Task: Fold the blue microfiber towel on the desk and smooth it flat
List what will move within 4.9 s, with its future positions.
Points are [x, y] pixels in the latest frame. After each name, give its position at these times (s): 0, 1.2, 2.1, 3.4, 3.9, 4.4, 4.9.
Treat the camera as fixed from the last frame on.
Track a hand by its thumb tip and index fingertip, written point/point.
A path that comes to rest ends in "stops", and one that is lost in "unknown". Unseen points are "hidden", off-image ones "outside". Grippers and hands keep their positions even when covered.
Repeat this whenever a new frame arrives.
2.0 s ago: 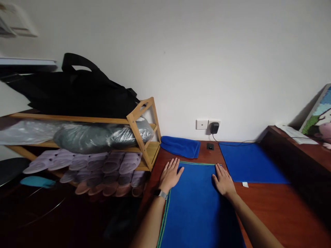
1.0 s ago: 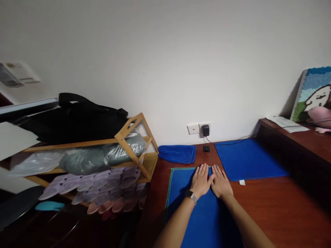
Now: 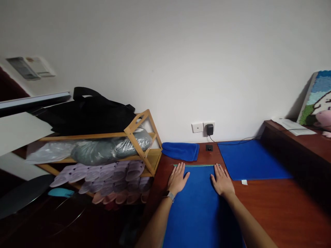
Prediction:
left hand: [189, 172]/[185, 163] [189, 173]/[185, 163] [189, 193]/[183, 178] [219, 211]/[214, 193] [184, 223]/[175, 203] [194, 223]/[182, 201] [205, 234]/[196, 210]
right hand: [212, 174]/[215, 165] [212, 175]/[215, 165] [212, 175]/[215, 165] [216, 201]/[218, 187] [218, 205]/[222, 190] [221, 232]/[224, 211] [222, 232]/[225, 211]

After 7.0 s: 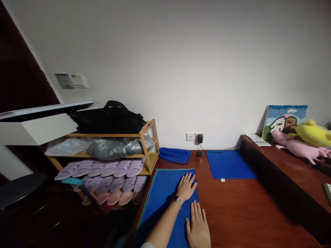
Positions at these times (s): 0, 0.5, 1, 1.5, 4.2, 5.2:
blue towel with green trim: [167, 201] [167, 201] [167, 201] [167, 201] [187, 192] [254, 215]
blue towel with white tag: [229, 164] [229, 164] [229, 164] [231, 170] [240, 222] [240, 222]
left hand: [195, 184]/[194, 176] [198, 174]/[195, 166] [201, 171]/[197, 164] [199, 171]/[197, 164] unknown
right hand: [187, 217]/[191, 204] [186, 216]/[190, 203] [202, 195]/[201, 187] [214, 189]/[216, 180] [210, 154]/[211, 158] outside

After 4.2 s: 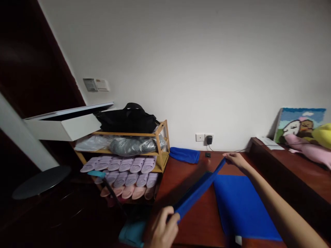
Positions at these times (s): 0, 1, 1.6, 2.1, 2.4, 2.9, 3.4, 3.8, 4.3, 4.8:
blue towel with green trim: [199, 189] outside [272, 192] [256, 177] [254, 200] [253, 205] [252, 205] [245, 195] [241, 173] hidden
right hand: [223, 155]/[223, 158] outside [318, 167]/[311, 168] [310, 192]/[302, 189] [312, 227]/[305, 224] [315, 244]/[306, 240] [244, 213]/[242, 198] [234, 202]/[235, 189] [232, 176]/[233, 169] unknown

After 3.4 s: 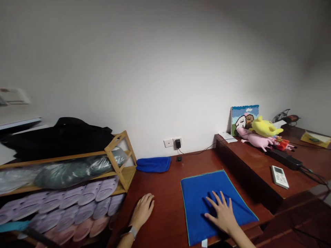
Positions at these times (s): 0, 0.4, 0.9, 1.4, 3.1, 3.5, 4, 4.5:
blue towel with green trim: [213, 203] [208, 192] [205, 172] hidden [203, 167] stops
plain blue microfiber towel: [154, 165] [154, 165] [154, 165] [154, 165] [168, 203] [172, 212] [175, 224] [179, 225]
left hand: [153, 201]/[155, 198] [148, 199]/[150, 193] [148, 199]/[149, 193] [148, 200]/[149, 194] [145, 201]/[147, 194] [148, 207]/[150, 204] [146, 229]/[151, 228] [160, 241]/[165, 224]
right hand: [207, 213]/[207, 197] [201, 204]/[203, 190] [200, 178]/[201, 170] unknown

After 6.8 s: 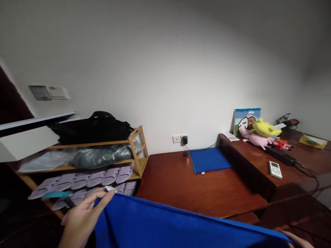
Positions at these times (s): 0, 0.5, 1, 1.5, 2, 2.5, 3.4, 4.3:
plain blue microfiber towel: [176, 229] [187, 234] [193, 179] [188, 190] [188, 201] [186, 204] stops
left hand: [115, 190]/[109, 197] [118, 211]/[108, 217] [134, 163]/[132, 156] [136, 217]/[137, 216] unknown

